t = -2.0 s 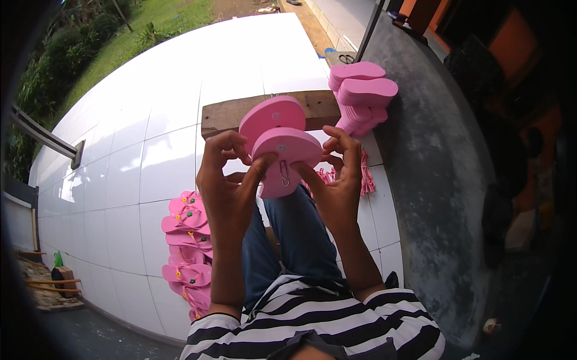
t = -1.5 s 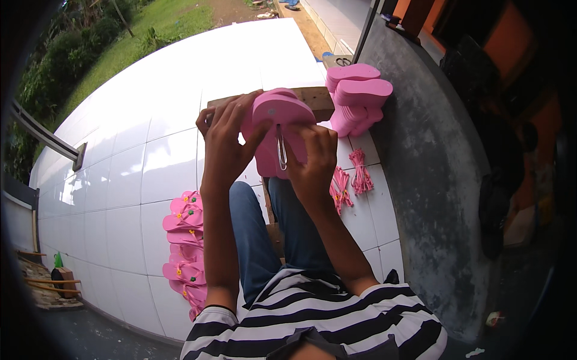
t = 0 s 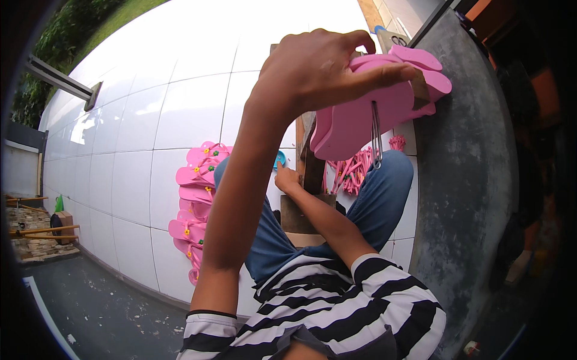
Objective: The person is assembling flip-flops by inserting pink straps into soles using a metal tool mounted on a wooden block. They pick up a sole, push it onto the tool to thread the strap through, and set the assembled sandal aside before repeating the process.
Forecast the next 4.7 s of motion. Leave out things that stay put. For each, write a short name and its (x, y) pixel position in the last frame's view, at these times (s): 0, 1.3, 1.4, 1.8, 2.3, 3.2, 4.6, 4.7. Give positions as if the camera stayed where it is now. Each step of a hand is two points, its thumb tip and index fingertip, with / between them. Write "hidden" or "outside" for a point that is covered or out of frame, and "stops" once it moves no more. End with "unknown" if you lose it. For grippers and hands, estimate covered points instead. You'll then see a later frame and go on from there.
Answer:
pink flip-flop sole: (365, 110) (354, 110) stops
left hand: (399, 79)/(362, 57) (381, 64)/(356, 56) (383, 64)/(357, 57) (385, 66)/(357, 58) (387, 66)/(358, 58) (380, 63)/(354, 55) (378, 51)/(352, 51) (381, 53)/(355, 51)
right hand: (278, 176)/(279, 161) (381, 223)/(359, 180) (394, 219)/(378, 167) (383, 172)/(381, 132) (369, 156)/(363, 117) (365, 161)/(359, 132) (321, 173)/(325, 166) (341, 168)/(343, 170)

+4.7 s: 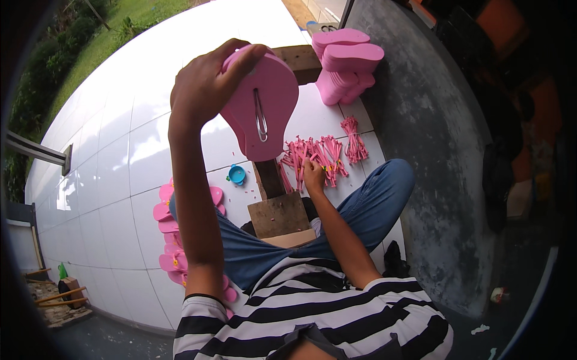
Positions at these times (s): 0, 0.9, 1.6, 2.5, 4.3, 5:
pink flip-flop strap: hidden (344, 141) (300, 213) (274, 204) (276, 144) (299, 121)
pink flip-flop strap: hidden (344, 141) (305, 221) hidden (266, 226) (266, 226)
left hand: (254, 47)/(248, 54) (259, 47)/(249, 49) (306, 226)/(283, 193) (267, 210)/(267, 215) (236, 87)/(236, 58) (251, 89)/(241, 70)
right hand: (300, 165)/(304, 166) (350, 139)/(352, 143) (304, 206)/(284, 183) (288, 205)/(275, 196) (276, 145)/(278, 133) (280, 122)/(279, 111)

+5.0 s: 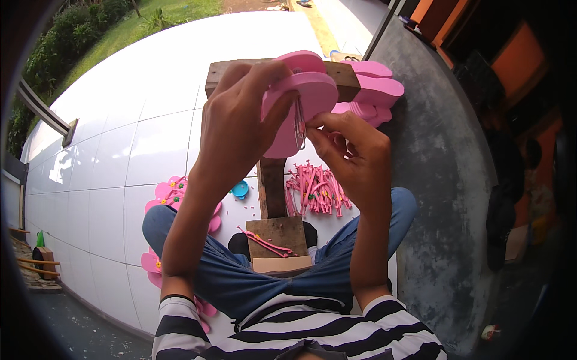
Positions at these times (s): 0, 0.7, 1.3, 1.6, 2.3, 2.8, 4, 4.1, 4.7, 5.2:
pink flip-flop sole: (296, 110) (303, 126) (307, 237) (296, 215) (313, 181) (295, 185) (306, 100) stops
pink flip-flop strap: (334, 138) (313, 135) hidden hidden (287, 249) hidden (301, 170) (297, 175) (294, 197) (292, 168)
left hand: (290, 95)/(286, 71) (291, 115)/(283, 92) (304, 233)/(293, 214) (297, 218)/(284, 196) (255, 211)/(240, 193) (279, 191)/(268, 174) (278, 128)/(267, 130) (280, 160)/(275, 159) (293, 206)/(287, 205) (252, 199)/(253, 186)
right hand: (313, 135)/(315, 123) (297, 138)/(309, 100) (306, 238)/(336, 212) (294, 232)/(300, 220) (345, 182)/(329, 165) (292, 197)/(310, 170) (305, 128)/(360, 108) (304, 153)/(342, 134) (293, 233)/(289, 222) (348, 199)/(348, 185)

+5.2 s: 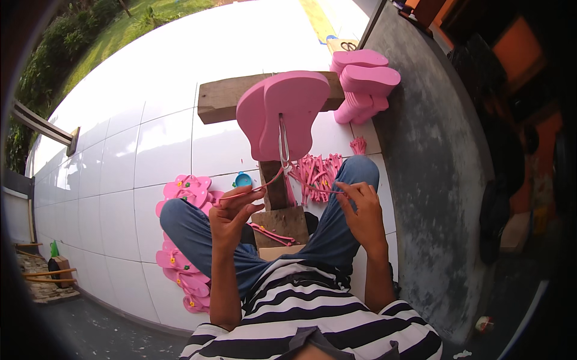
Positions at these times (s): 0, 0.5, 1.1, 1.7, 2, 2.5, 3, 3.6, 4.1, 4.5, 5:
pink flip-flop sole: (290, 113) (290, 113) (289, 112) (293, 117) (293, 121) (291, 145) (294, 157) (297, 219) (279, 211) (276, 202) (267, 179)
pink flip-flop strap: (285, 171) (296, 192) (296, 194) (296, 188) (296, 196) (308, 215) (304, 248) (306, 284) (315, 297) (301, 268) (273, 207)
left hand: (251, 200)/(251, 188) (286, 191)/(284, 181) (266, 102)/(262, 82) (286, 105)/(271, 90) (288, 113)/(277, 98) (260, 150)/(269, 132) (284, 134)/(297, 129) (290, 200)/(290, 201) (270, 197)/(264, 184) (295, 223)/(270, 202) (289, 193)/(254, 170)
right hand: (340, 194)/(340, 181) (297, 190)/(295, 174) (283, 174)/(290, 164) (298, 147)/(300, 137) (296, 124)/(306, 102) (298, 153)/(306, 121) (285, 145)/(282, 121) (298, 216)/(322, 196) (281, 247)/(290, 243) (294, 200)/(298, 180) (291, 183)/(302, 173)

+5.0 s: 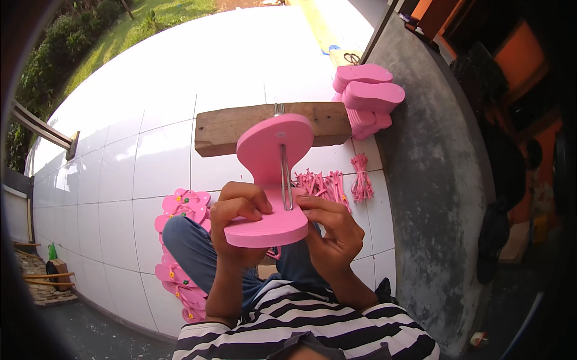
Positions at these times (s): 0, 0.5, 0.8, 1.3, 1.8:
pink flip-flop sole: (269, 217) (250, 145) (257, 141) (269, 149) (269, 149)
pink flip-flop strap: (275, 253) (285, 240) (290, 233) (280, 205) (285, 207)
left hand: (291, 236)/(256, 214) (269, 143)/(217, 116) (281, 152)/(218, 122) (293, 246)/(301, 239) (311, 226)/(313, 216)
right hand: (293, 220)/(304, 212) (281, 165)/(289, 163) (278, 177)/(297, 168) (296, 249)/(296, 239) (325, 212)/(319, 200)

